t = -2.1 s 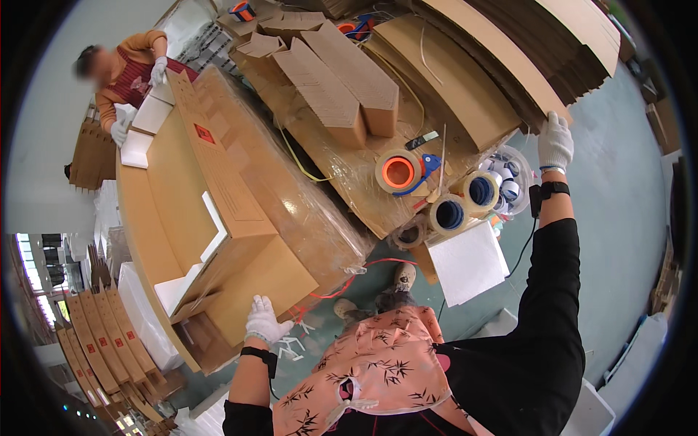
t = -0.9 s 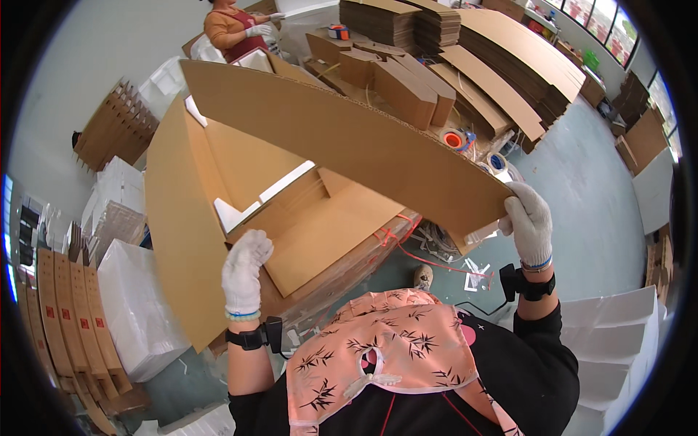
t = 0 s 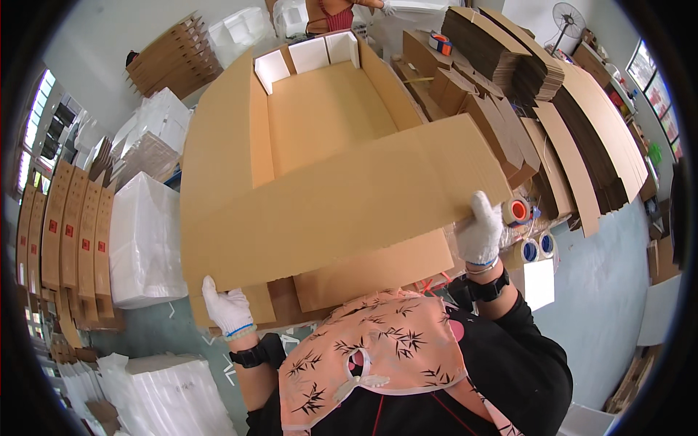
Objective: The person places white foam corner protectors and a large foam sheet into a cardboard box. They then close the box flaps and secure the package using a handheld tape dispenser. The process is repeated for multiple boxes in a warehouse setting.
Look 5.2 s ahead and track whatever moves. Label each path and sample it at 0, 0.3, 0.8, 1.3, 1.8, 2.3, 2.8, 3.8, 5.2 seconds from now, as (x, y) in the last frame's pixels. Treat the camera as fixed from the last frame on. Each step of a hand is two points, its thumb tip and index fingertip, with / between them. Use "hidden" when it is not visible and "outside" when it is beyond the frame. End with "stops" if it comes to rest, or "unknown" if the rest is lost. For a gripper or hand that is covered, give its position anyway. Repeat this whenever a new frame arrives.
long creased cardboard strip: (349, 202) (352, 173) (318, 188) (318, 191) (337, 207) (328, 184) (338, 181) (320, 217) (320, 217)
left hand: (203, 277)/(209, 266) (218, 269)/(210, 261) (239, 263)/(237, 259) (255, 251)/(244, 246) (270, 271)/(242, 254) (238, 253)/(217, 236) (241, 185)/(235, 183) (251, 391)/(258, 398) outside
right hand: (474, 196)/(483, 167) (448, 168)/(453, 147) (437, 165)/(440, 153) (454, 165)/(460, 154) (454, 175)/(455, 162) (463, 167)/(464, 138) (445, 147)/(439, 122) (406, 172)/(405, 164) (311, 393)/(289, 388)

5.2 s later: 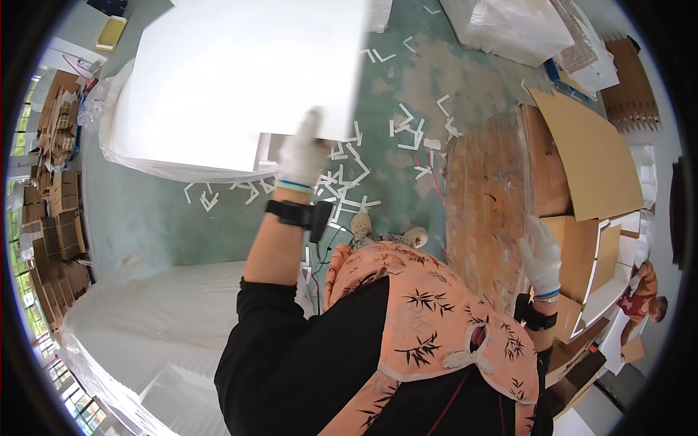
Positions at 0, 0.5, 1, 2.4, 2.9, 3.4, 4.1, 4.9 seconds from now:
long creased cardboard strip: (592, 262) (594, 271) (595, 281) (591, 274) (592, 278) (592, 278) hidden hidden
large white foam sheet: (251, 71) (628, 203) (613, 352) (614, 266) (609, 260) (610, 258) hidden hidden
left hand: (314, 118)/(321, 108) (570, 261)/(565, 247) (592, 280)/(594, 272) (584, 266)/(585, 261) (593, 245)/(595, 240) (523, 205)/(520, 198) (514, 212)/(510, 207) (483, 280)/(483, 271)
right hand: (526, 240)/(533, 217) (589, 297)/(584, 271) (558, 387)/(562, 377) (581, 313)/(593, 301) (564, 269)/(564, 245) (575, 276)/(578, 265) (526, 319)/(527, 320) (380, 364)/(376, 366)

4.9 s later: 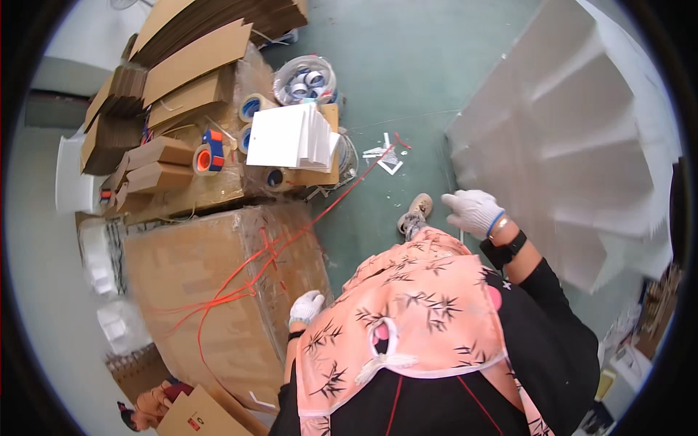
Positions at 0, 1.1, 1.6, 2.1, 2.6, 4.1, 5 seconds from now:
bunch of red plastic straps: (253, 278) (228, 296) (193, 188) outside (478, 22) hidden hidden
left hand: (322, 298)/(318, 295) (241, 294)/(244, 300) (208, 193)/(213, 186) (221, 45)/(220, 41) (329, 90)/(323, 95) outside/(347, 2) outside
right hand: (452, 216)/(452, 204) (380, 157)/(366, 140) (209, 183)/(224, 216) outside (491, 8)/(495, 12) unknown

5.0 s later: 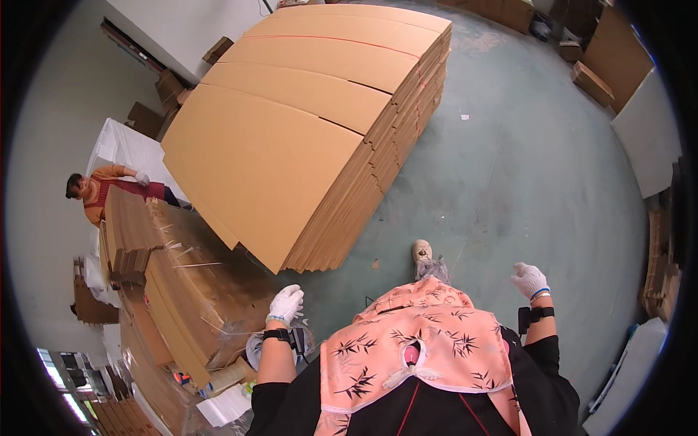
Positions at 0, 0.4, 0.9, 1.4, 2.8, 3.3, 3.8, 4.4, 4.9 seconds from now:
bundle of large flattened cardboard boxes: (305, 104) (305, 104) (268, 117) (282, 117) (302, 94) (273, 104) (295, 87) (302, 93) (306, 96)
left hand: (301, 293)/(299, 288) (306, 297)/(303, 297) (301, 278)/(297, 277) (269, 266)/(282, 269) (241, 259)/(264, 254) (258, 263)/(274, 260) (252, 262)/(271, 262) (230, 264)/(246, 258) (230, 258)/(248, 254)
right hand: (513, 277)/(516, 266) (430, 188)/(426, 179) (370, 157)/(377, 154) (367, 161)/(378, 152) (368, 125)/(385, 143) (385, 119)/(384, 129) (379, 119)/(378, 127) (382, 110)/(379, 115) (385, 98)/(389, 109)

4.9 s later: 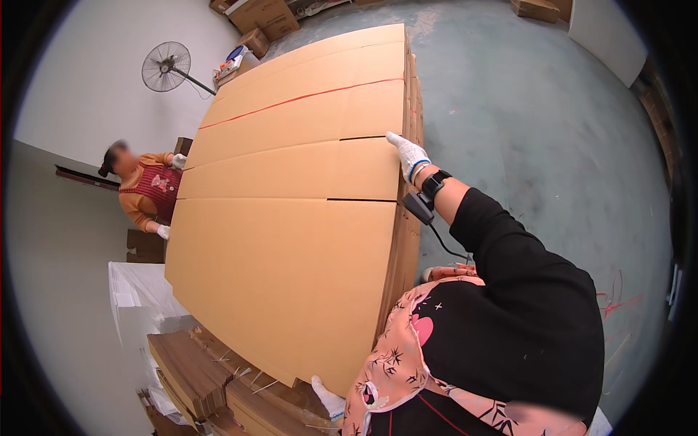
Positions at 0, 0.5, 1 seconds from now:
bundle of large flattened cardboard boxes: (300, 180) (286, 192) (286, 192)
left hand: (312, 379)/(326, 363) (325, 377)/(342, 363) (362, 376)/(380, 362)
right hand: (388, 136)/(394, 143) (312, 109)/(315, 125) (422, 104)/(435, 111)

